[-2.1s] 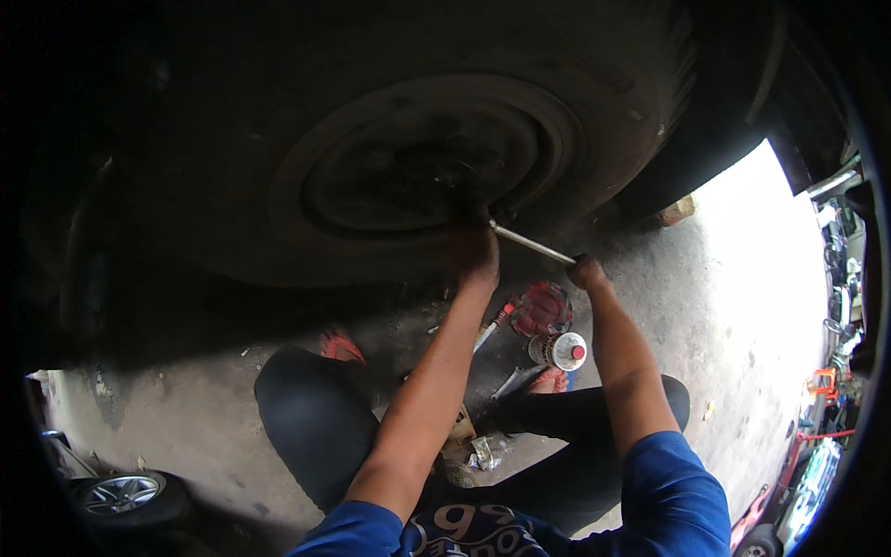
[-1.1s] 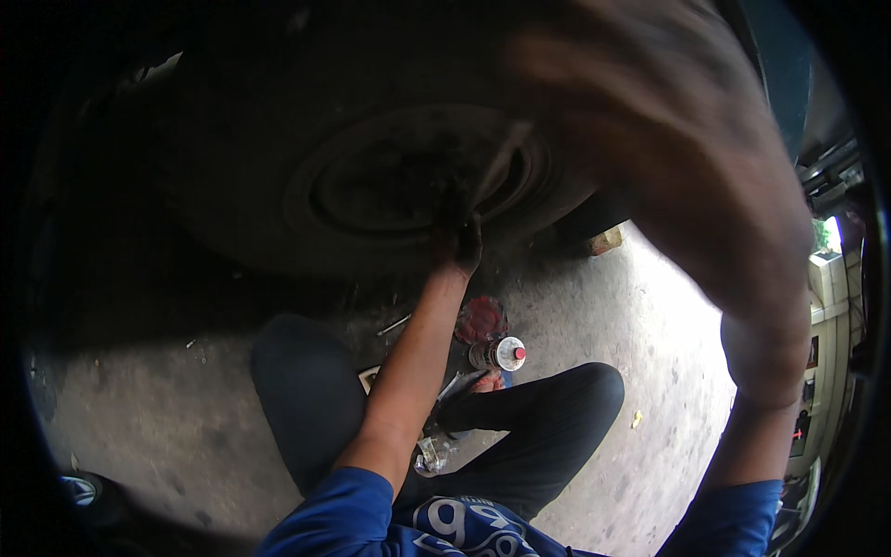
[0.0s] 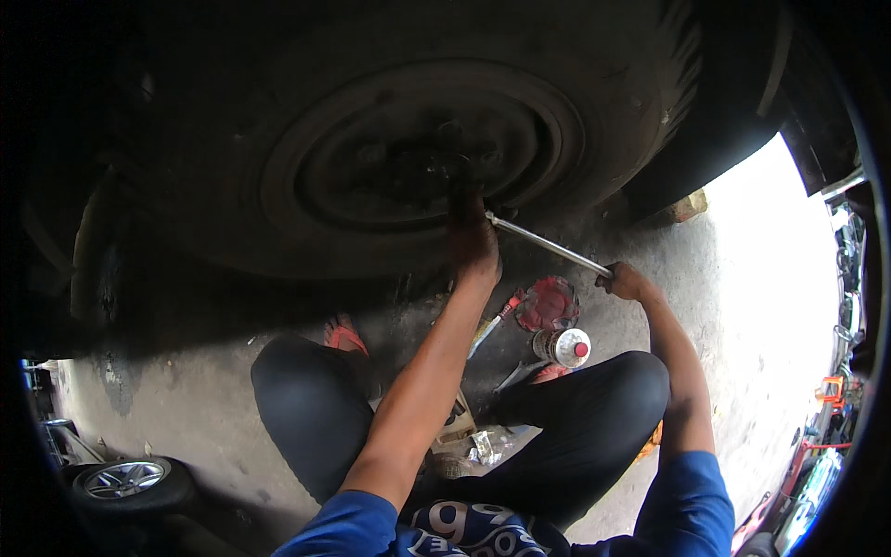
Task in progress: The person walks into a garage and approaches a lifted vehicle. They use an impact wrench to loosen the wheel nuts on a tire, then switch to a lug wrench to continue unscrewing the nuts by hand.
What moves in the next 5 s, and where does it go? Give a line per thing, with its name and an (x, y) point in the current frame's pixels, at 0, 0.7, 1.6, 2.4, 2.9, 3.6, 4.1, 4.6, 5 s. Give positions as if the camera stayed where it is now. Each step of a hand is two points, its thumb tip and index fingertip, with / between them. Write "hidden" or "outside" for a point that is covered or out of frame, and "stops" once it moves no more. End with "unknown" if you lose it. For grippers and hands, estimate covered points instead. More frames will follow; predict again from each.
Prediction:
long chrome socket wrench (breaker bar): (550, 246) (646, 148) (595, 210) (518, 225) (553, 228) (350, 203) (335, 240) (380, 194) (559, 137)
left hand: (473, 187)/(475, 179) (481, 182)/(482, 166) (466, 185)/(476, 176) (462, 183)/(456, 183) (452, 199)/(447, 196) (435, 183)/(455, 182) (434, 182)/(460, 178) (442, 178)/(456, 181) (460, 184)/(468, 184)
right hand: (596, 289)/(603, 284) (794, 137)/(777, 32) (722, 198)/(721, 201) (563, 229)/(557, 231) (624, 225)/(611, 220) (223, 259)/(208, 212) (212, 300)/(213, 297) (314, 210)/(306, 145) (621, 126)/(650, 110)

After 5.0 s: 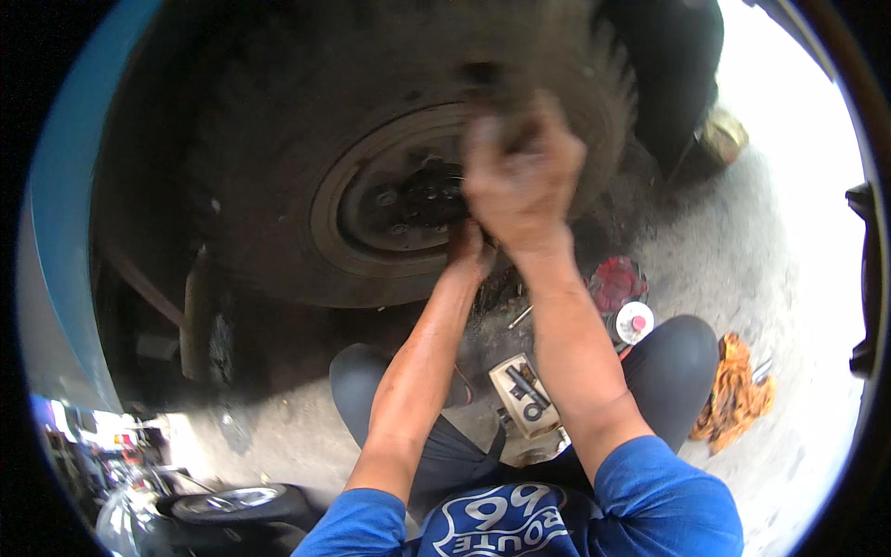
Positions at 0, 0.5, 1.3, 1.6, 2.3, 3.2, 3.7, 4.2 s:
long chrome socket wrench (breaker bar): (512, 132) (596, 158) (586, 187) (483, 184) (312, 292) (549, 242) (504, 299) (486, 332)
left hand: (477, 198)/(485, 196) (478, 196)/(488, 193) (462, 226)/(469, 215) (426, 231)/(439, 216) (425, 222)/(429, 210) (427, 223)/(438, 209) (441, 223)/(444, 216) (446, 216)/(455, 211)
right hand: (481, 115)/(495, 88) (686, 58)/(697, 72) (704, 112)/(692, 110) (424, 59)/(446, 53) (226, 347)/(212, 333) (665, 237)/(659, 229) (559, 349)/(575, 347) (506, 404)/(514, 406)

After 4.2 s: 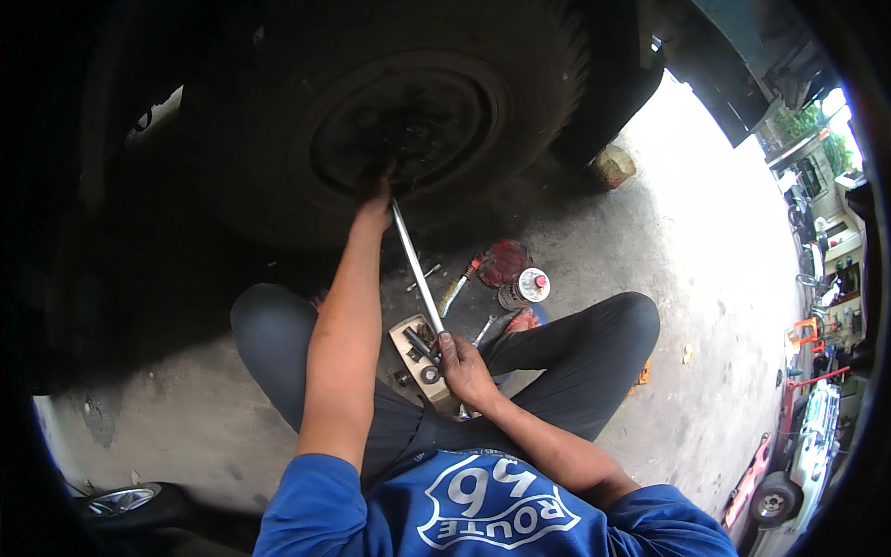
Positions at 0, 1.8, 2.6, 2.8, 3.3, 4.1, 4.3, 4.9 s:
long chrome socket wrench (breaker bar): (416, 270) (409, 296) (515, 206) (501, 165) (445, 208) (259, 234) (257, 187) (495, 101)
left hand: (392, 160)/(396, 162) (366, 182)/(373, 177) (384, 167)/(395, 159) (389, 166)/(399, 158) (379, 167)/(387, 161) (136, 245)/(110, 266) (108, 209)/(127, 204) (425, 143)/(401, 122)
right hand: (442, 337)/(440, 347) (458, 355)/(428, 374) (606, 238)/(597, 220) (607, 172)/(600, 156) (492, 237)/(495, 230) (224, 253)/(217, 252) (201, 184)/(183, 190) (565, 63)/(587, 36)

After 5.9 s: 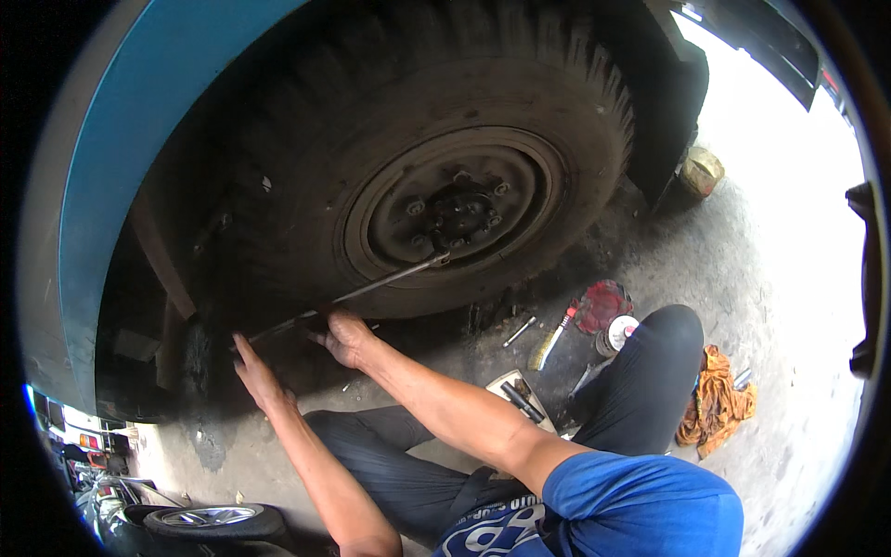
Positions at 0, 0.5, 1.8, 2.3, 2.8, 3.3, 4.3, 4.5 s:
long chrome socket wrench (breaker bar): (345, 298) (492, 203) (433, 164) (494, 284) (395, 291) (542, 210) (321, 295) (360, 193)
left hand: (239, 334)/(237, 349) (512, 198)/(504, 164) (445, 184)/(415, 163) (458, 317)/(443, 308) (293, 321)/(288, 308) (586, 196)/(578, 167) (276, 291)/(258, 276) (405, 185)/(343, 168)
right hand: (317, 301)/(309, 294) (558, 118)/(578, 71) (393, 144)/(403, 100) (507, 299)/(514, 279) (352, 334)/(355, 340) (585, 141)/(591, 121) (434, 267)/(434, 257) (448, 204)/(492, 118)

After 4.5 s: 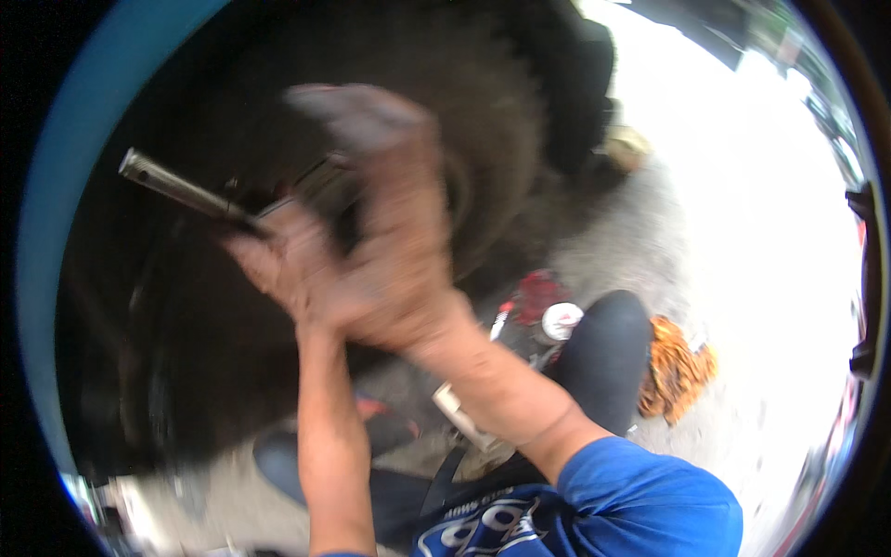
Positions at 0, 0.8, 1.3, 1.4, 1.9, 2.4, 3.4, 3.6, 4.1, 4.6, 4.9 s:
long chrome socket wrench (breaker bar): (251, 223) (390, 293) (347, 330) (344, 329) (342, 328) (276, 213) (369, 314) (365, 314) (358, 314) (292, 347) (278, 346)
left hand: (287, 209)/(236, 200) (368, 286)/(355, 282) (319, 342)/(338, 326) (313, 338)/(324, 319) (309, 352)/(315, 336) (330, 188)/(259, 186) (404, 345)/(399, 331) (402, 354)/(390, 351) (389, 345)/(372, 348) (268, 403)/(249, 406) (234, 413)/(218, 408)
right hand: (305, 224)/(324, 137) (407, 320)/(412, 299) (341, 297)/(349, 294) (343, 290)/(352, 281) (346, 277)/(354, 258) (400, 243)/(390, 253) (345, 289)/(354, 269) (343, 281)/(355, 266) (343, 276)/(353, 257) (340, 260)/(340, 261) (339, 258)/(339, 258)

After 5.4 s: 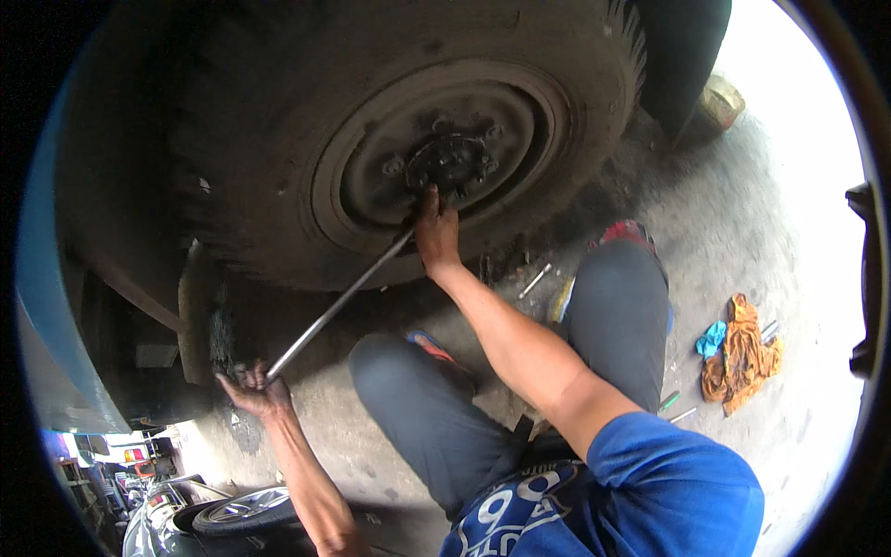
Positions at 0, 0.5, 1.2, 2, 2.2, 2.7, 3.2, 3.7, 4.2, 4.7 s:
long chrome socket wrench (breaker bar): (341, 302) (292, 241) (288, 206) (396, 107) (403, 117) (511, 101) (630, 254) (637, 159) (579, 137) (511, 117)
left hand: (212, 377)/(227, 361) (38, 290)/(62, 246) (338, 77)/(317, 68) (423, 181)/(421, 164) (423, 184)/(424, 171) (429, 184)/(441, 171) (489, 186)/(501, 179) (497, 154)/(507, 139) (508, 177)/(514, 162) (501, 154)/(506, 140)
right hand: (429, 188)/(417, 194) (431, 194)/(405, 200) (156, 259)/(135, 273) (366, 10)/outside (474, 0)/outside (596, 34)/(598, 3) (757, 376)/(762, 333) (748, 193)/(708, 142) (230, 338)/(216, 329) (221, 203)/(154, 173)

